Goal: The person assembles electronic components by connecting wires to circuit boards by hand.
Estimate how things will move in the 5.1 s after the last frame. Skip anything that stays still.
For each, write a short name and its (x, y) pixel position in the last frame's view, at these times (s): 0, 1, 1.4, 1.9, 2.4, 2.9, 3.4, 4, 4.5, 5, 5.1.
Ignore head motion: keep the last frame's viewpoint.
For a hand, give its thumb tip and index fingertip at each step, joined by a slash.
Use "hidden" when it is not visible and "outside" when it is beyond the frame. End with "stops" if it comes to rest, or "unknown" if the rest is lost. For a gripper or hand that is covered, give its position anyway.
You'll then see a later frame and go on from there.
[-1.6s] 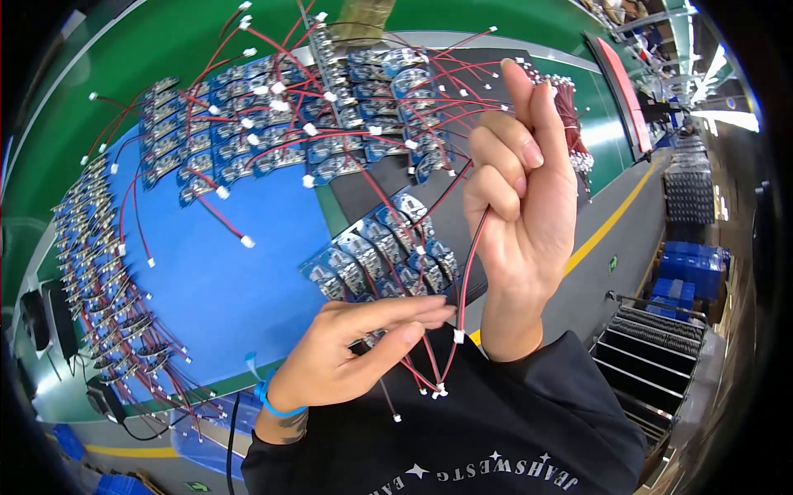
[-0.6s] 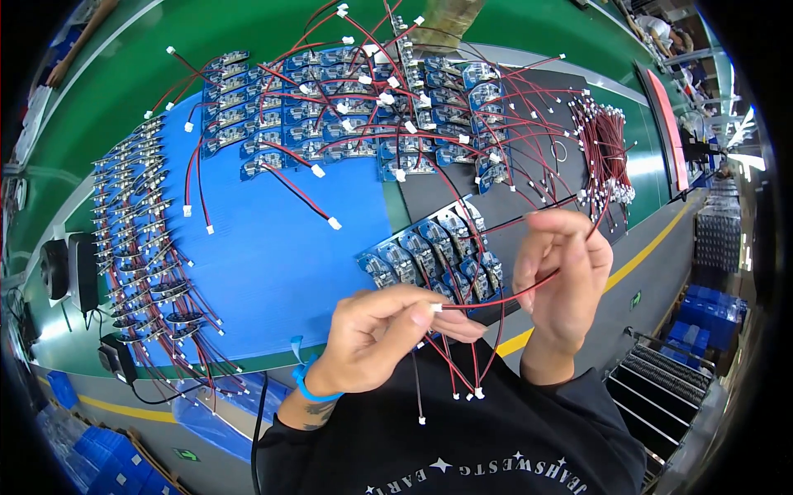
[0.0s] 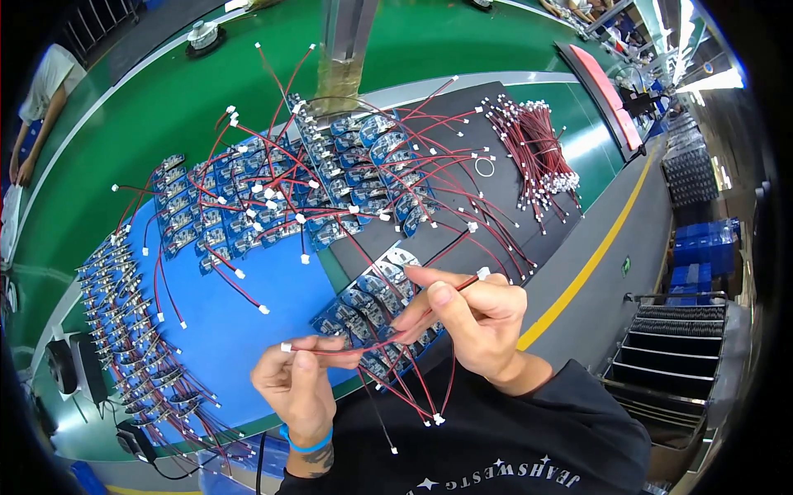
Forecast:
red and black wire with white plugs: (387, 343) (378, 388) (380, 385) (554, 317) (507, 305) (455, 327) (445, 327) (445, 329) (443, 325) stops
blue two-row circuit board panel: (374, 316) (374, 316) (374, 316) (374, 316) (374, 316) (384, 303) (375, 309) (371, 309) (371, 311) (377, 309) (377, 306)
left hand: (291, 354)/(305, 334) (366, 354)/(368, 340) (365, 354)/(372, 343) (336, 365)/(338, 352) (334, 383)/(331, 373) (372, 394)/(370, 384) (374, 387)/(375, 371) stops
right hand: (429, 291)/(404, 272) (392, 352)/(374, 351) (393, 354)/(376, 350) (611, 272)/(598, 236) (487, 304)/(488, 299) (441, 332)/(445, 330) (443, 331)/(449, 329) (443, 329)/(447, 327) (445, 332)/(448, 322) (439, 323)/(447, 320) (438, 324)/(446, 319)

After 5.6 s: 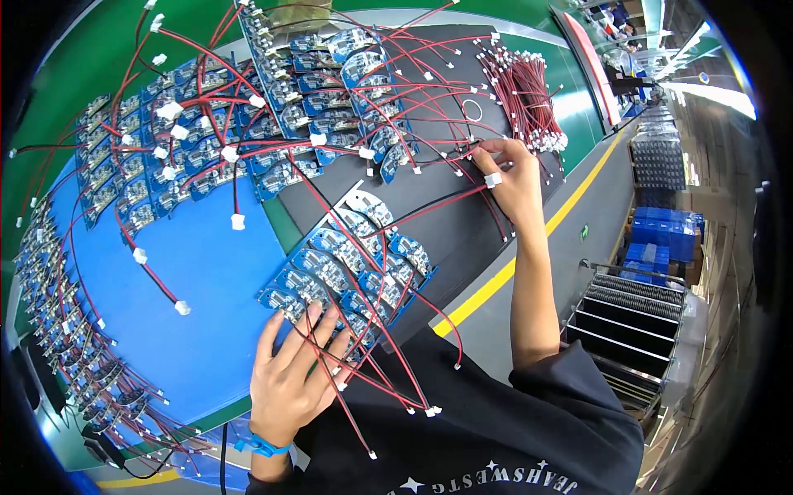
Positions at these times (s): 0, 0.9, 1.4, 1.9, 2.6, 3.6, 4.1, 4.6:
red and black wire with white plugs: (477, 151) (541, 193) (459, 312) (431, 302) (408, 298) (461, 345) hidden hidden
red and black wire with white plugs: hidden hidden hidden hidden hidden (490, 209) (428, 323) (420, 321)
right hand: (476, 154)/(484, 151) (520, 184)/(522, 182) (428, 315)/(434, 308) (405, 304)/(419, 298) (395, 302)/(404, 294) (469, 201)/(476, 195) (394, 320)/(407, 315) (393, 321)/(406, 314)

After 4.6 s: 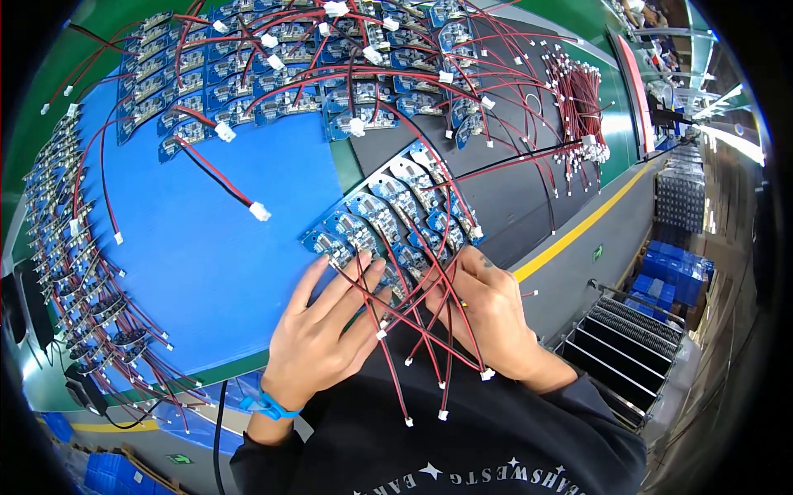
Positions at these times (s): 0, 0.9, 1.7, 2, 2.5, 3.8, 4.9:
red and black wire with white plugs: (458, 297) (439, 283) hidden hidden hidden hidden hidden
red and black wire with white plugs: hidden hidden (553, 161) (547, 196) (449, 305) (419, 299) hidden
blue two-row circuit board panel: (394, 226) (388, 219) (401, 230) (399, 230) (396, 219) (399, 216) (406, 203)
left hand: (375, 327)/(380, 298) (363, 328)/(364, 307) (377, 321)/(380, 298) (381, 317)/(383, 300) (376, 321)/(381, 299) (370, 318)/(369, 296) (384, 297)/(390, 273)
right hand: (431, 293)/(446, 288) (414, 293)/(427, 285) (537, 161)/(544, 156) (532, 191)/(539, 194) (425, 304)/(433, 294) (396, 307)/(411, 294) (551, 87)/(555, 91)

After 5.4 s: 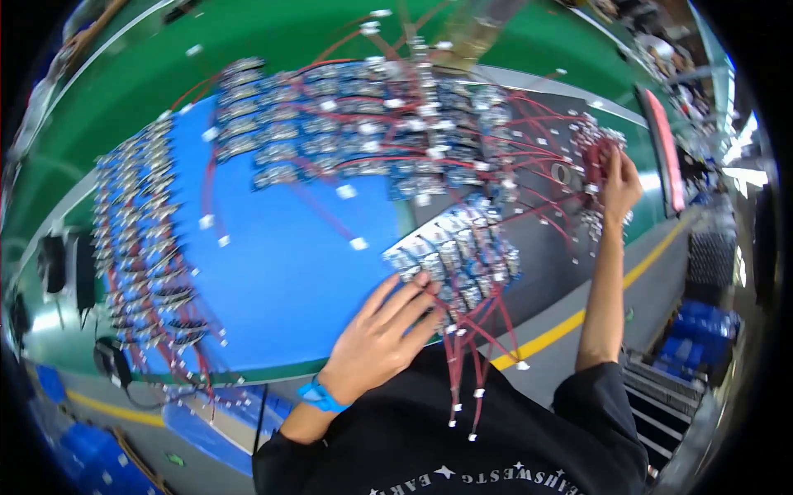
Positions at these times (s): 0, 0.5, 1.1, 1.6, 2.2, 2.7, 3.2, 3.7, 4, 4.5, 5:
red and black wire with white plugs: (607, 161) (629, 170) (496, 348) (478, 339) (486, 335) (475, 333) (468, 333) (447, 340) (433, 330) hidden hidden
blue two-row circuit board panel: (455, 257) (447, 265) (452, 261) (459, 253) (465, 250) (467, 247) (467, 247) (465, 248) (462, 248) (456, 247) (445, 266)
left hand: (423, 337)/(440, 317) (420, 335)/(429, 307) (419, 327)/(432, 302) (428, 330)/(443, 302) (428, 326)/(445, 292) (431, 326)/(445, 287) (429, 326)/(446, 287) (432, 327)/(447, 286) (432, 327)/(444, 277) (425, 317)/(437, 285) (415, 326)/(417, 306)
right hand: (613, 151)/(611, 150) (658, 157)/(652, 154) (474, 352)/(476, 340) (453, 341)/(461, 330) (457, 325)/(464, 311) (468, 330)/(467, 317) (466, 327)/(466, 315) (459, 332)/(460, 319) (457, 328)/(459, 325) (451, 331)/(459, 314) (500, 284)/(508, 271)

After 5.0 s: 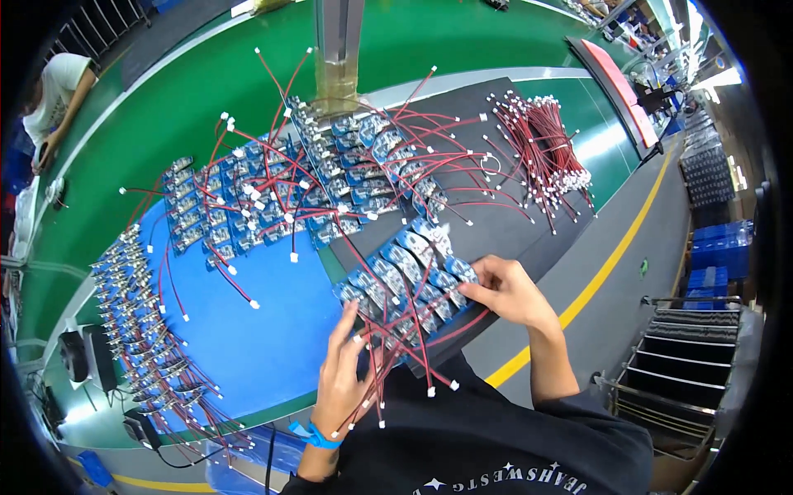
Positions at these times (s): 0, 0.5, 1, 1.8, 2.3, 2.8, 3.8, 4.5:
blue two-row circuit board panel: (406, 287) (420, 296) (422, 302) (405, 317) (503, 286) (477, 133) (460, 139) (460, 139)
blue circuit board strip with wires: (403, 167) (403, 167) (403, 167) (403, 167) (403, 167) (403, 167) (403, 174) (495, 106)
left hand: (379, 352)/(370, 333) (355, 335)/(334, 302) (388, 315)/(406, 300) (312, 312)/(347, 299) (430, 291)/(411, 255) outside (344, 341)/(353, 325) (326, 326)/(337, 314)
right hand: (460, 291)/(468, 275) (467, 290)/(456, 278) (470, 237)/(450, 249) (454, 232)/(434, 265) (527, 204)/(493, 212) (485, 79)/(470, 89) (394, 120)/(385, 113) (525, 60)/(515, 53)

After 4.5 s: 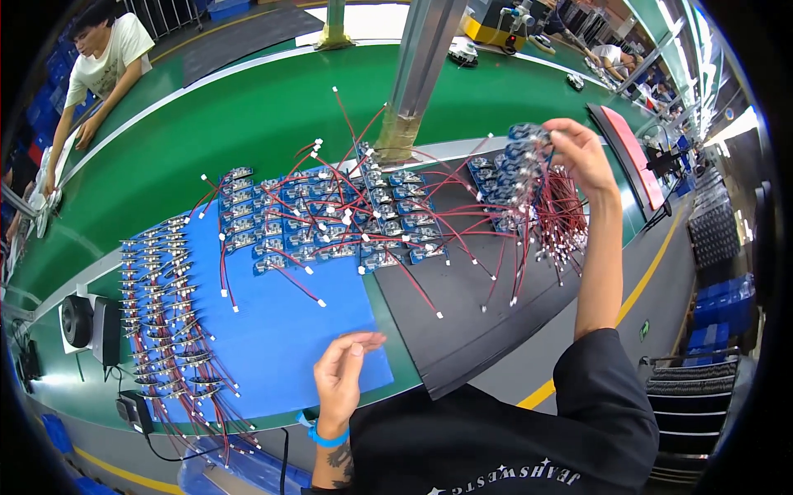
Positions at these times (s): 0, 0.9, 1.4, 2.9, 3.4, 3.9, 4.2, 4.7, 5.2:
blue circuit board strip with wires: (523, 173) (536, 190) (536, 190) (536, 190) (536, 190) hidden hidden hidden hidden
small bunch of wired circuit board strips: (406, 213) (413, 212) (503, 184) (499, 189) (499, 189) hidden hidden hidden hidden
large bunch of wired circuit board strips: (316, 220) (316, 220) (316, 220) (317, 217) (320, 219) (500, 180) (468, 181) stops
right hand: (551, 135)/(543, 127) (426, 224)/(437, 175) (528, 185)/(525, 153) (313, 218)/(301, 150) (319, 179)/(330, 185) (522, 128)/(522, 130) (514, 164)/(513, 121) (293, 294)/(291, 263) (244, 233)/(245, 191)

